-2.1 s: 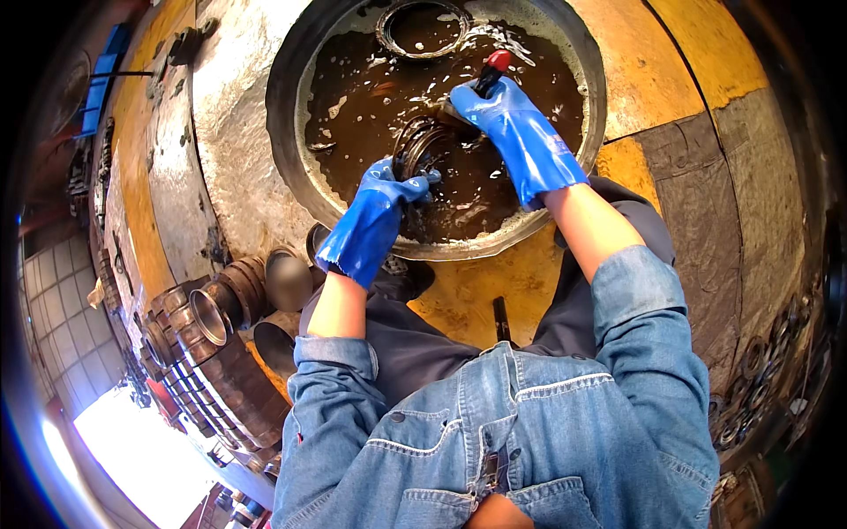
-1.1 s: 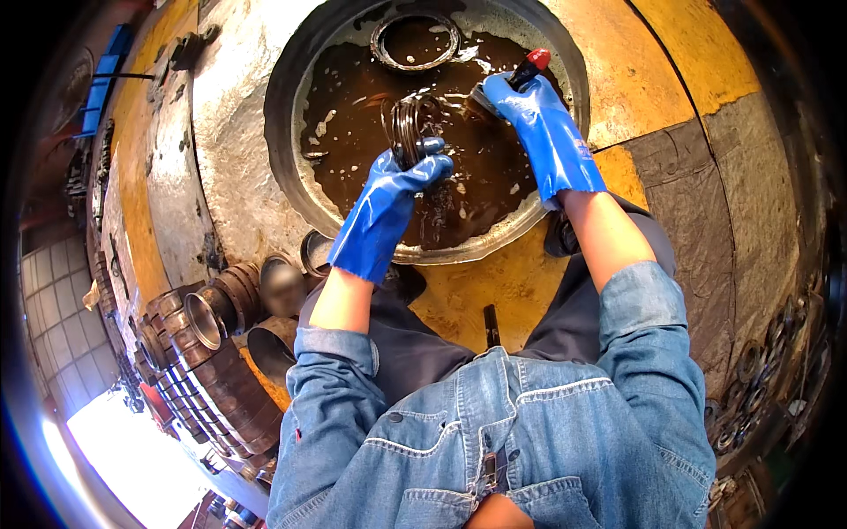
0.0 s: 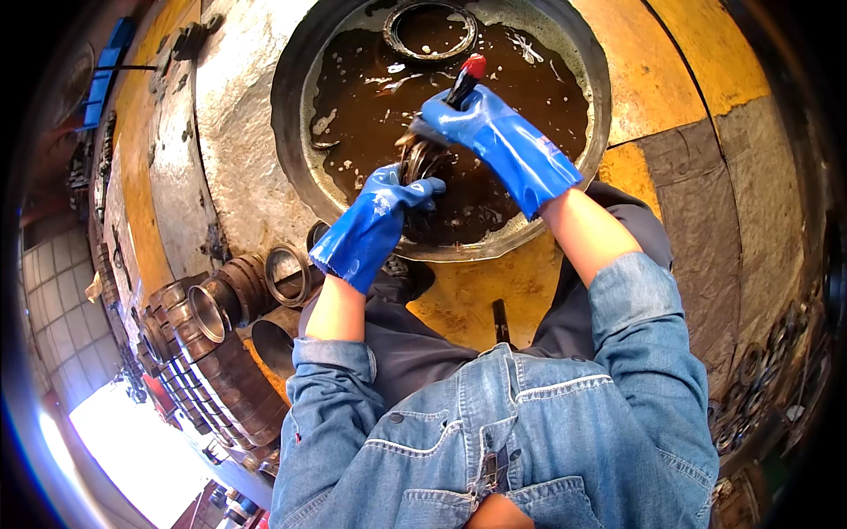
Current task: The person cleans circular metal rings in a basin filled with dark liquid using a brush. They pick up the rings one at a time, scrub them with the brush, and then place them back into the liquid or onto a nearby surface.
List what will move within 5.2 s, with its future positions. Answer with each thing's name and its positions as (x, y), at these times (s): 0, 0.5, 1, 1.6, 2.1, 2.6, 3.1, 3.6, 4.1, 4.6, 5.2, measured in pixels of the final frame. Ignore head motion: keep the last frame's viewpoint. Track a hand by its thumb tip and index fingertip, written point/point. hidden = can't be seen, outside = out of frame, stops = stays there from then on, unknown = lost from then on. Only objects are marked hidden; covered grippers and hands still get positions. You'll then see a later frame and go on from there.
black brush with red-tipped handle: (446, 106) (511, 80) (494, 107) (442, 105) (483, 97) (503, 103) (480, 102) (477, 107) (469, 129) (435, 163) (440, 123)
bunch of thin metal rings: (421, 161) (433, 142) (411, 155) (408, 166) (431, 171) (427, 154) (413, 165) (422, 163) (441, 172) (408, 146) (412, 173)
left hand: (431, 183)/(432, 172) (442, 145)/(447, 146) (425, 170)/(425, 166) (417, 181)/(416, 161) (441, 178)/(441, 180) (432, 170)/(443, 162) (421, 180)/(420, 173) (433, 191)/(431, 178) (422, 169)/(426, 146) (399, 155)/(414, 146) (426, 182)/(432, 176)
right hand: (425, 115)/(440, 135) (488, 82)/(489, 100) (479, 112)/(490, 124) (420, 112)/(430, 132) (470, 112)/(483, 119) (486, 90)/(489, 95) (456, 104)/(462, 121) (463, 108)/(470, 122) (456, 147)/(470, 161) (427, 181)/(438, 180) (419, 127)/(424, 143)

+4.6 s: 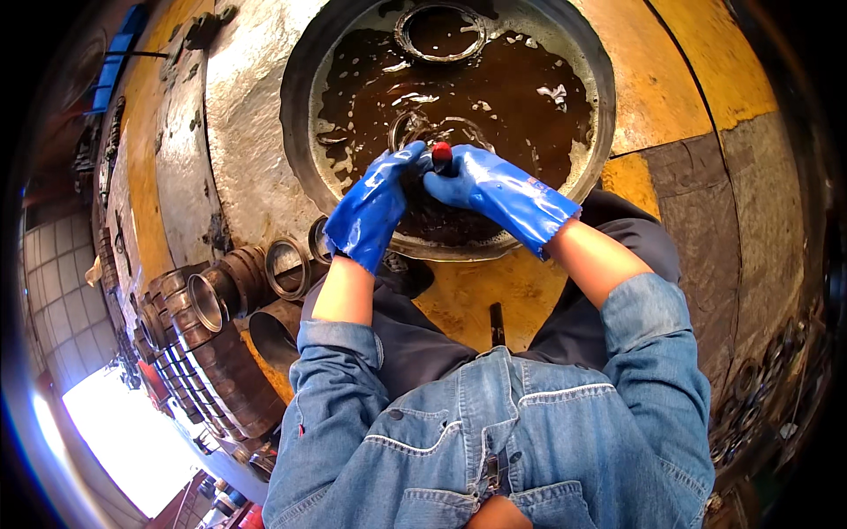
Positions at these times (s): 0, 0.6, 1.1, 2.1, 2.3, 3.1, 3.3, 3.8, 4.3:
black brush with red-tipped handle: (442, 161) (449, 122) (494, 85) (497, 162) (481, 122) (503, 116) (530, 95) (456, 123) (435, 135)
bunch of thin metal rings: (417, 143) (420, 170) (443, 152) (428, 158) (425, 166) (444, 166) (454, 138) (405, 161) (414, 190)
left hand: (407, 151)/(423, 143) (433, 179)/(439, 174) (418, 137)/(444, 139) (433, 166)/(441, 152) (437, 180)/(444, 150) (449, 163)/(459, 178) (460, 152)/(468, 150) (417, 177)/(421, 162) (432, 179)/(438, 160)
right hand: (434, 178)/(445, 178) (429, 125)/(433, 141) (468, 90)/(471, 103) (489, 170)/(496, 169) (454, 134)/(467, 148) (487, 119)/(501, 128) (522, 96)/(527, 105) (419, 140)/(426, 150) (423, 135)/(430, 148)

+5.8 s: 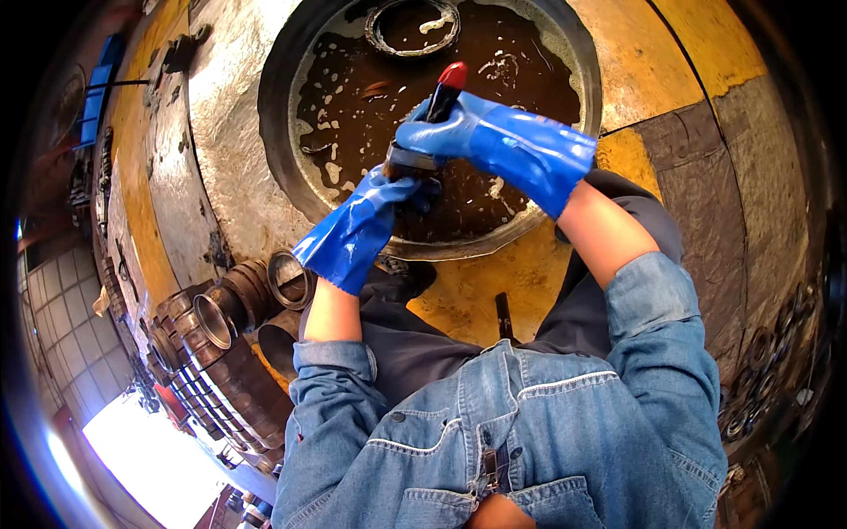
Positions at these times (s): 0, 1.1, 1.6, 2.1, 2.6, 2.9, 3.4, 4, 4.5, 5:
black brush with red-tipped handle: (431, 122) (431, 118) (440, 100) (516, 68) (426, 127) (460, 96) (476, 112) (504, 78) (470, 94) (477, 100)
bunch of thin metal rings: (413, 183) (401, 178) (413, 166) (436, 132) (401, 176) (411, 159) (422, 164) (422, 148) (416, 155) (425, 155)
left hand: (416, 175)/(429, 166) (412, 172)/(417, 153) (415, 190)/(424, 167) (451, 163)/(452, 153) (424, 177)/(424, 156) (428, 186)/(424, 167) (431, 178)/(433, 174) (428, 164)/(431, 160) (421, 179)/(423, 158) (439, 170)/(441, 166)
right hand: (406, 132)/(410, 145) (406, 126)/(421, 140) (416, 123)/(427, 131) (498, 74)/(507, 82) (414, 126)/(420, 139) (430, 110)/(431, 121) (462, 122)/(478, 124) (479, 90)/(487, 99) (441, 105)/(443, 116) (462, 107)/(476, 111)

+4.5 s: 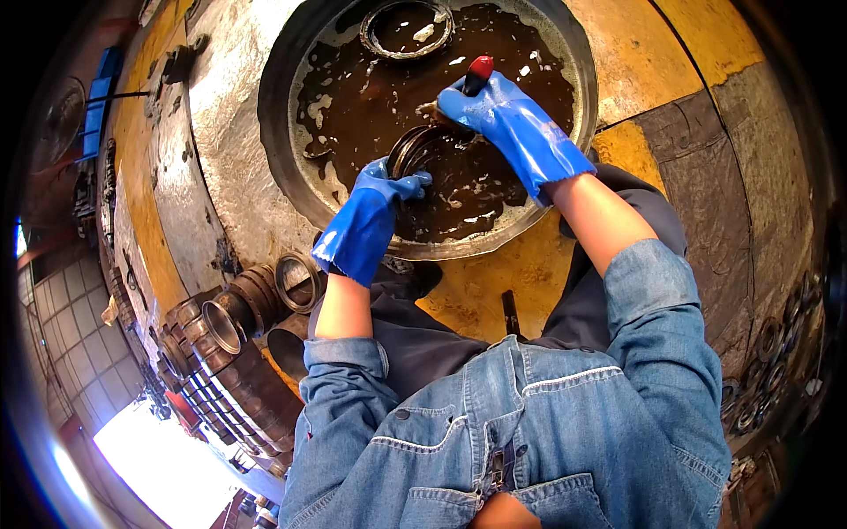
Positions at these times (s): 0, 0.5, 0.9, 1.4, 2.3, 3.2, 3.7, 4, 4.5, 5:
black brush with red-tipped handle: (466, 93) (474, 98) (521, 71) (421, 125) (493, 80) (467, 87) (480, 98) (506, 75) (440, 108) (430, 113)
bunch of thin metal rings: (416, 155) (424, 154) (434, 120) (403, 175) (434, 158) (419, 151) (423, 158) (422, 127) (409, 165) (410, 161)
left hand: (421, 178)/(422, 158) (439, 169)/(440, 165) (442, 158)/(444, 144) (420, 177)/(417, 162) (447, 161)/(450, 163) (428, 179)/(427, 165) (438, 177)/(436, 171) (444, 148)/(445, 141) (425, 168)/(426, 154) (422, 175)/(425, 164)
right hand: (438, 105)/(441, 115) (459, 106)/(473, 109) (505, 76)/(513, 86) (404, 136)/(421, 147) (479, 88)/(493, 90) (445, 100)/(444, 112) (463, 105)/(480, 108) (489, 82)/(501, 84) (430, 106)/(438, 116) (424, 118)/(442, 125)

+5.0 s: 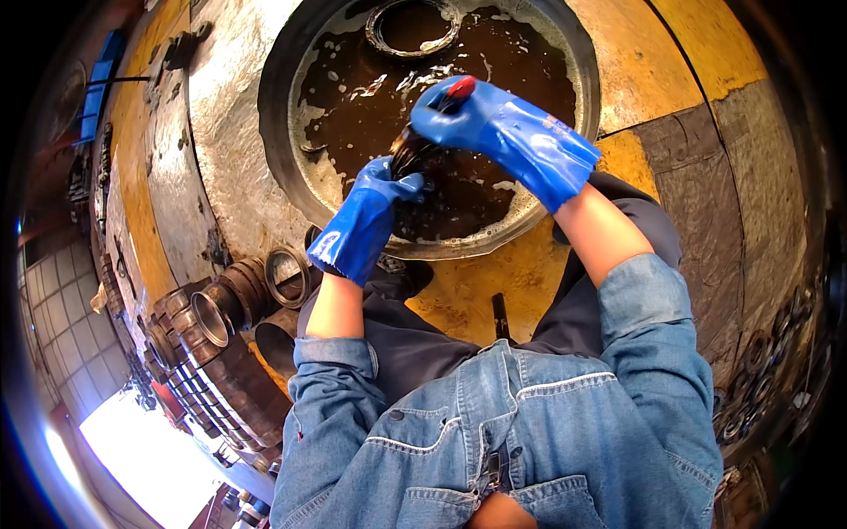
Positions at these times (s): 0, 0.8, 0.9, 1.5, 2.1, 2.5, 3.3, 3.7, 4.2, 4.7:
black brush with red-tipped handle: (435, 112) (459, 74) (473, 88) (432, 129) (448, 116) (484, 108) (465, 186) (457, 105) stops
bunch of thin metal rings: (412, 159) (391, 133) (376, 130) (388, 133) (406, 129) (406, 138) (411, 170) (412, 160) (379, 133) (398, 116)
left hand: (423, 174)/(426, 163) (354, 126)/(374, 108) (349, 126)/(369, 106) (374, 124)/(396, 113) (404, 143)/(419, 132) (399, 134)/(418, 131) (378, 127)/(409, 127) (398, 140)/(411, 133) (306, 122)/(342, 96) (342, 118)/(363, 106)
right hand: (429, 117)/(446, 125) (435, 86)/(446, 99) (455, 90)/(466, 101) (405, 137)/(412, 130) (417, 130)/(436, 136) (462, 114)/(482, 117) (457, 197)/(464, 194) (491, 121)/(506, 109) (465, 139)/(480, 132) (466, 84)/(471, 102)

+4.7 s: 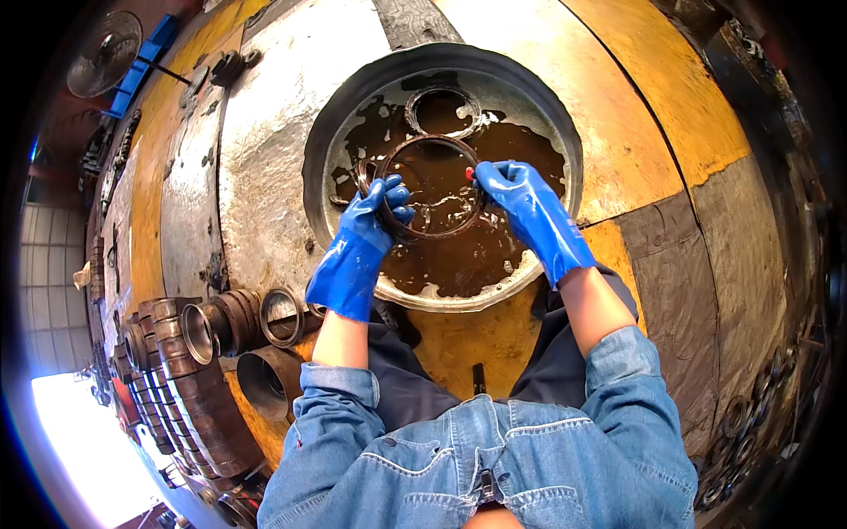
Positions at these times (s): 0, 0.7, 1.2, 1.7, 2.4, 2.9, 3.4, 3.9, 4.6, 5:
bunch of thin metal rings: (421, 188) (429, 184) (409, 181) (386, 196) (427, 184) (428, 177) (425, 179) (425, 182) (418, 185) (413, 184)
left hand: (375, 180)/(393, 174) (376, 178)/(397, 176) (357, 181)/(368, 178) (342, 174)/(361, 169) (398, 192)/(410, 185) (383, 182)/(400, 169) (368, 182)/(396, 167) (363, 179)/(397, 167) (368, 184)/(392, 175) (363, 183)/(383, 177)
right hand: (479, 170)/(479, 185) (489, 153)/(482, 155) (549, 113)/(532, 103) (513, 122)/(487, 128) (466, 158)/(450, 164) (470, 159)/(460, 167) (467, 162)/(471, 169) (472, 163)/(465, 169) (459, 178)/(462, 197) (464, 175)/(474, 193)

